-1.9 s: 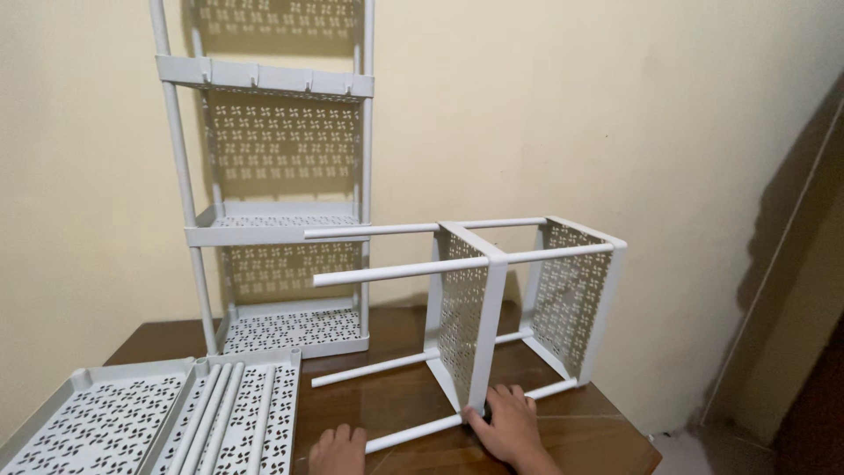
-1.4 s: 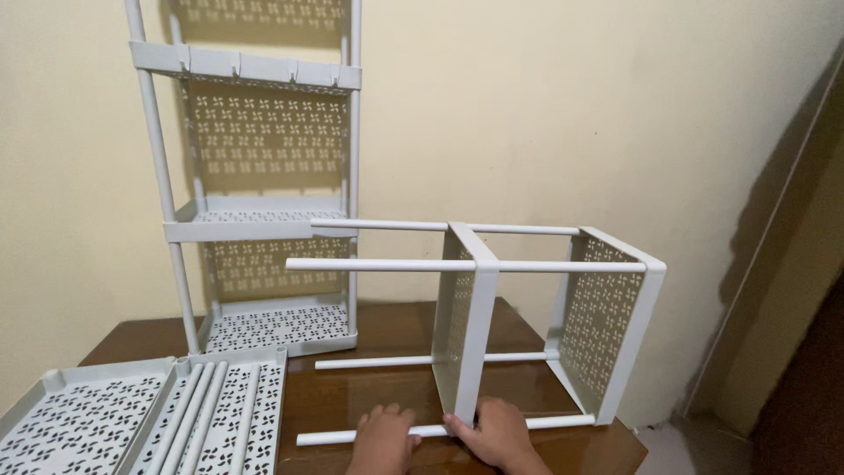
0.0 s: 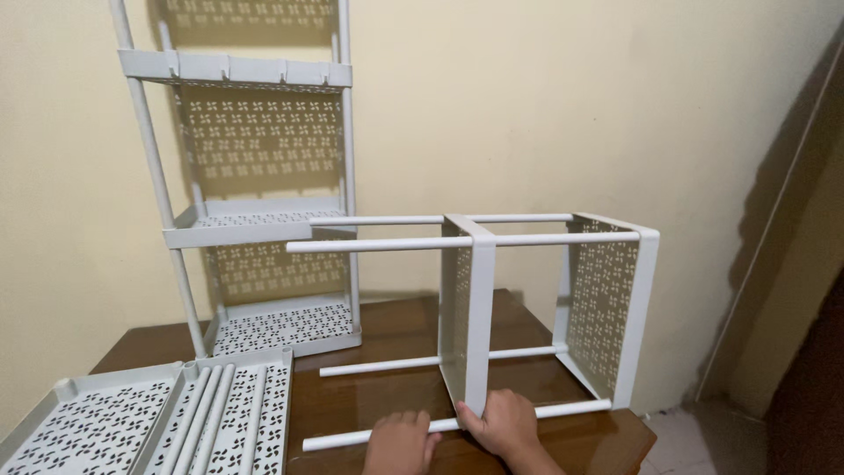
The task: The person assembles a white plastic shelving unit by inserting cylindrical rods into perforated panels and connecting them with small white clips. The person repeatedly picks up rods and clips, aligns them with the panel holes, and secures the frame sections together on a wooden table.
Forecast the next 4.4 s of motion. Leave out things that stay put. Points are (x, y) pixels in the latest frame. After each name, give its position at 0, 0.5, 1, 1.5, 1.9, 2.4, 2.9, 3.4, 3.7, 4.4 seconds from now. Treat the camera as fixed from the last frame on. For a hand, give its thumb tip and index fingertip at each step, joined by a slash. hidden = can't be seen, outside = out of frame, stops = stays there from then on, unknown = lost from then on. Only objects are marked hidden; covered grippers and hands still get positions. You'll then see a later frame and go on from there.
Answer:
left hand: (436, 441)/(421, 427) (437, 432)/(422, 431) (441, 439)/(416, 442) (437, 430)/(420, 432) (440, 435)/(423, 428) (439, 435)/(421, 435) (429, 434)/(420, 429) (436, 423)/(412, 440) (431, 435)/(417, 425) (444, 438)/(411, 439)

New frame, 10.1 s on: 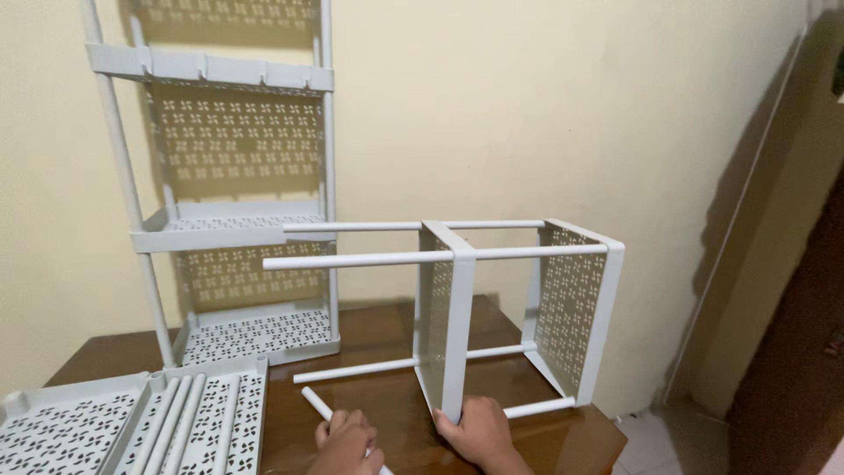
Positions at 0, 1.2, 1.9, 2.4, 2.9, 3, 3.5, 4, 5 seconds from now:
white plastic rod: (348, 433) (302, 453) stops
white plastic rod: (359, 260) (359, 260) (331, 280) (330, 279) (332, 278) (332, 279) (335, 276) stops
left hand: (375, 460)/(368, 456) (400, 400)/(398, 373) (430, 285)/(406, 280) (433, 281)/(400, 292) (435, 279)/(414, 278) (435, 281)/(417, 279) (432, 283)/(413, 283) (433, 275)/(415, 285) (434, 271)/(420, 288)
right hand: (435, 415)/(451, 415) (437, 404)/(452, 393) (445, 246)/(449, 251) stops

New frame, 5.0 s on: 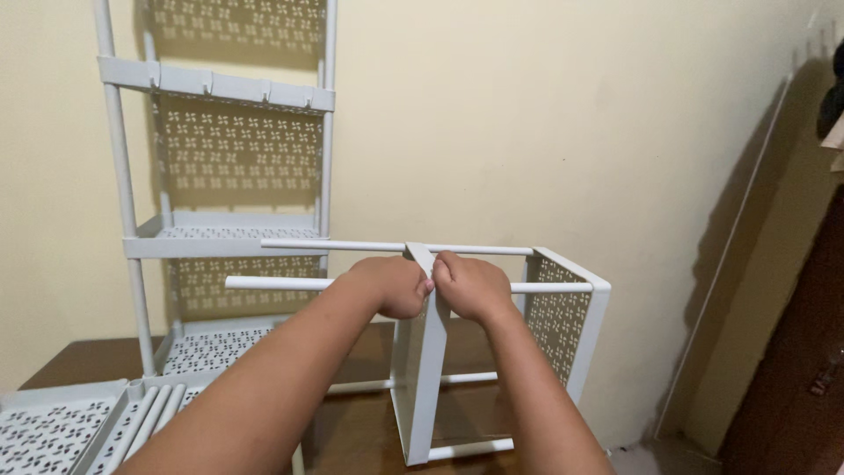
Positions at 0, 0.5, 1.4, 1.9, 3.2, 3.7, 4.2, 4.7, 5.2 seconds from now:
white plastic rod: (298, 462) (298, 462) (298, 462) outside (280, 456) (279, 457) (260, 457) (236, 456) (238, 451)
white plastic rod: (328, 284) (355, 307) (292, 426) (278, 455) (251, 468) (252, 461) (239, 461) (230, 457) (231, 451)
left hand: (426, 287)/(412, 303) (407, 274)/(399, 286) (316, 368)/(303, 345) (297, 442)/(289, 404) (272, 474)/(275, 447) outside/(275, 457) outside/(272, 461) outside/(274, 459) outside/(271, 461)
right hand: (441, 265)/(442, 272) (440, 264)/(439, 268) (373, 386)/(398, 341) outside/(298, 467) outside/(293, 471) outside outside outside outside

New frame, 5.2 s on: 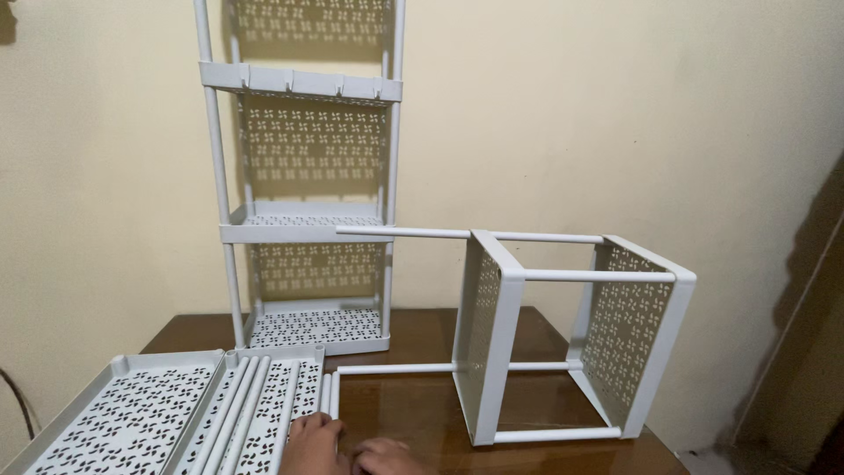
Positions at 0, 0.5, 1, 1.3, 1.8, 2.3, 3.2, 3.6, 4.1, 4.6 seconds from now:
white two-tray shelf frame: (557, 331) (557, 331) (557, 331) (557, 331) (557, 336) (574, 336) (616, 331) (624, 349) (610, 372) (595, 381)
white plastic rod: (334, 417) (335, 415) (342, 411) (410, 401) stops
white plastic rod: (324, 417) (327, 414) (334, 411) (380, 392) stops
white plastic rod: (404, 231) (404, 231) (404, 231) (404, 231) (404, 231) (404, 231) (428, 238) (429, 254) (427, 283) (420, 325)
left hand: (341, 460)/(341, 430) (344, 461)/(338, 427) (345, 459)/(337, 426) (352, 446)/(348, 415) (484, 253)/(465, 254) (519, 254)/(513, 267) (456, 246)/(432, 251) (460, 263)/(432, 266) (460, 291)/(436, 288) (450, 334)/(421, 330)
right hand: outside/(361, 468) outside/(359, 471) (359, 474)/(361, 471) (398, 435)/(401, 422) (481, 257)/(502, 224) (497, 281)/(505, 264) (559, 365)/(561, 290) (564, 400)/(571, 324) (545, 426)/(563, 366) (514, 439)/(566, 392)

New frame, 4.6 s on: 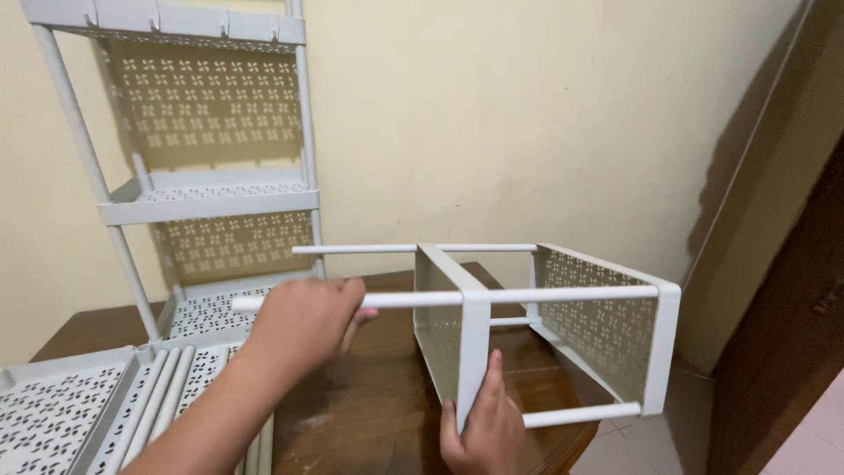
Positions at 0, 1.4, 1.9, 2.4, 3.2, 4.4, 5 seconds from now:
white two-tray shelf frame: (530, 336) (500, 338) (500, 332) (502, 335) (498, 333) (495, 340) (496, 343)
white plastic rod: (348, 301) (312, 374) (312, 374) (314, 369) (307, 368) (310, 373) (311, 384)
left hand: (373, 311)/(342, 309) (416, 372)/(391, 370) (424, 372)/(382, 379) (421, 365)/(395, 358) (418, 368)/(401, 370) (422, 382)/(386, 384) (423, 378)/(391, 374)
right hand: (452, 405)/(500, 353) (426, 328)/(424, 318) (428, 330)/(426, 319) (430, 330)/(425, 316) (425, 329)/(421, 315) (426, 334)/(421, 321) (426, 340)/(422, 324)

